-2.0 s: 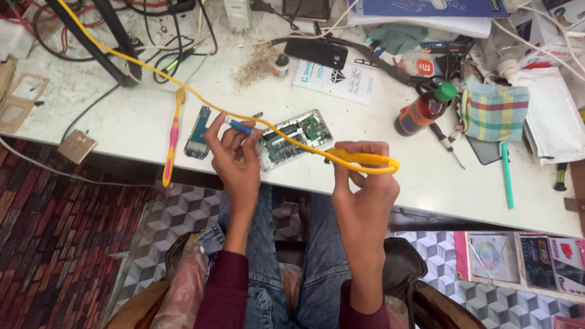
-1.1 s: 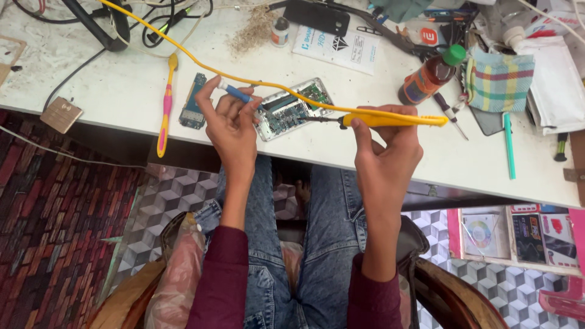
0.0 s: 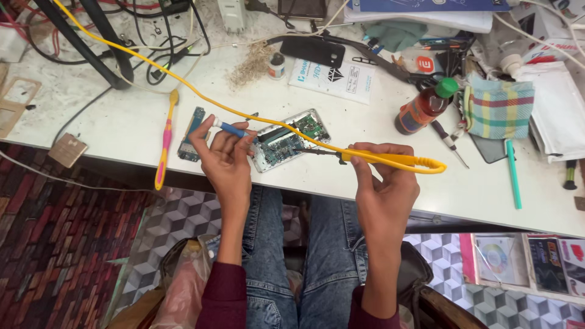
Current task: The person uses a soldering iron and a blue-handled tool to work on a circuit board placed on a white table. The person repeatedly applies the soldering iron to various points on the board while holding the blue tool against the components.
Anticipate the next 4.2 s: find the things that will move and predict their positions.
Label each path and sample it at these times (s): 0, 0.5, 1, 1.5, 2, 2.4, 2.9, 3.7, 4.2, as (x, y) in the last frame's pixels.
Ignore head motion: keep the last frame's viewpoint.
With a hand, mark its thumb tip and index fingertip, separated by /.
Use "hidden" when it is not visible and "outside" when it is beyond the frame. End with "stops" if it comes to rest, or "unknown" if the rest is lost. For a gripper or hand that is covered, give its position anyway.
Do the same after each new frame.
yellow soldering iron: (370, 158) (367, 153) (361, 152) (354, 152) (342, 75) (336, 63) (348, 94) (374, 145) (371, 146)
right hand: (355, 157)/(372, 149) (354, 153)/(375, 141) (344, 154)/(363, 141) (338, 148)/(358, 141) (326, 74)/(345, 65) (318, 60)/(333, 52) (339, 92)/(360, 88) (358, 141)/(380, 133) (354, 141)/(374, 133)

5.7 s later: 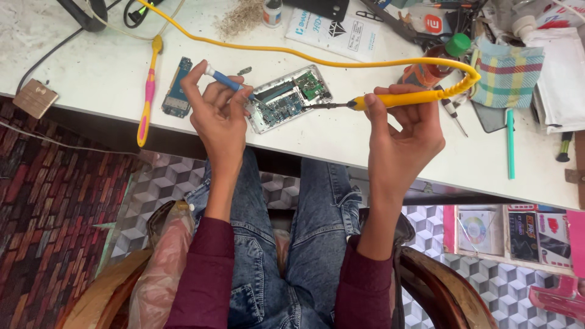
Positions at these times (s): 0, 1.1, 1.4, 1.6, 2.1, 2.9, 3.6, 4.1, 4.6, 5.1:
right hand: (371, 96)/(393, 89) (365, 97)/(392, 82) (365, 97)/(398, 74) stops

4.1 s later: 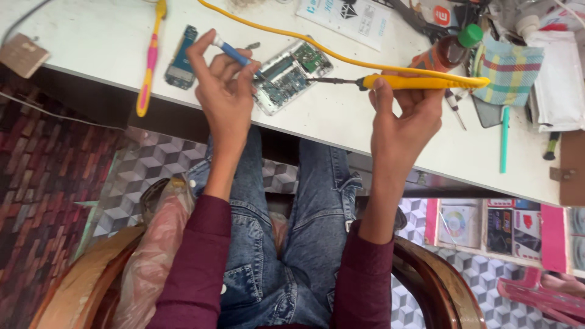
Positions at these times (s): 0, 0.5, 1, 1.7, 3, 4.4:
yellow soldering iron: (397, 82) (396, 82) (399, 82) (402, 82) (398, 84) (390, 42)
right hand: (382, 81)/(413, 61) (380, 82)/(411, 63) (383, 81)/(413, 63) (386, 81)/(411, 70) (383, 82)/(413, 67) (369, 45)/(394, 31)

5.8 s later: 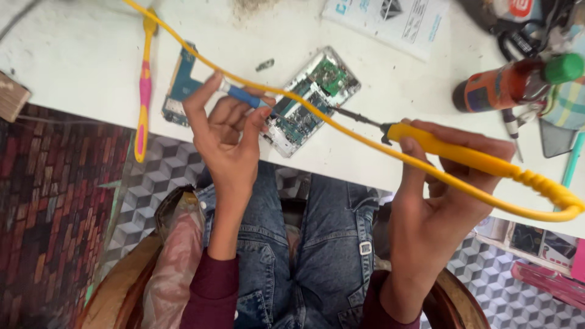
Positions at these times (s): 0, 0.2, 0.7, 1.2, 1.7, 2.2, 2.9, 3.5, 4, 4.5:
yellow soldering iron: (443, 149) (432, 148) (465, 112) (381, 3) (375, 10) (370, 17) (362, 12) (433, 123) (419, 130) (410, 138)
right hand: (407, 142)/(451, 131) (397, 137)/(435, 124) (431, 99)/(474, 95) (350, 0)/outside (350, 5)/outside (347, 10)/(370, 2) (339, 3)/outside (417, 107)/(460, 104) (396, 121)/(434, 116) (389, 128)/(422, 124)

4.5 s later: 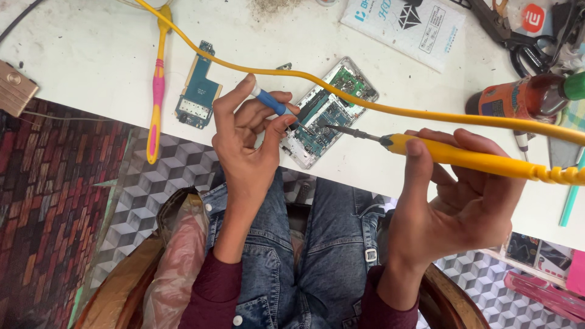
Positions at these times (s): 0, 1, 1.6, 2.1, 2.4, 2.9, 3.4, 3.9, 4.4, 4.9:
yellow soldering iron: (448, 154) (457, 155) (455, 151) (452, 149) (452, 145) (448, 148) (452, 148) (454, 146) (466, 149) (465, 149)
right hand: (424, 141)/(463, 141) (427, 145)/(466, 140) (419, 142)/(459, 144) (420, 142)/(466, 137) (416, 142)/(466, 135) (409, 144)/(469, 136) (414, 143)/(468, 138) (418, 133)/(467, 133) (424, 136)/(471, 128) (422, 136)/(466, 127)

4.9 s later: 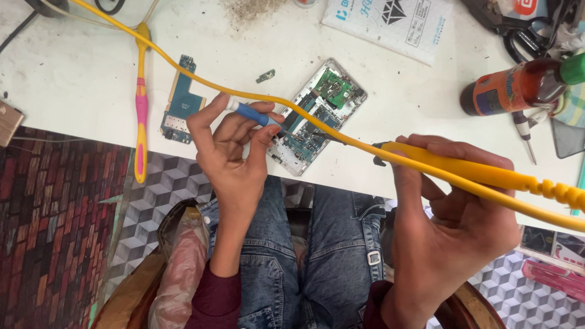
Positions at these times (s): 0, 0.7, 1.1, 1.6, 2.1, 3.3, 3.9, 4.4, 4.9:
yellow soldering iron: (441, 163) (442, 171) (444, 171) (442, 179) (441, 180) (435, 177) (431, 174) stops
right hand: (397, 151)/(440, 140) (394, 154)/(438, 145) (404, 157)/(446, 149) (401, 163)/(440, 156) (401, 161)/(442, 158) (402, 176)/(463, 160) (399, 177)/(465, 161) (401, 175)/(461, 164) (402, 174)/(475, 150)

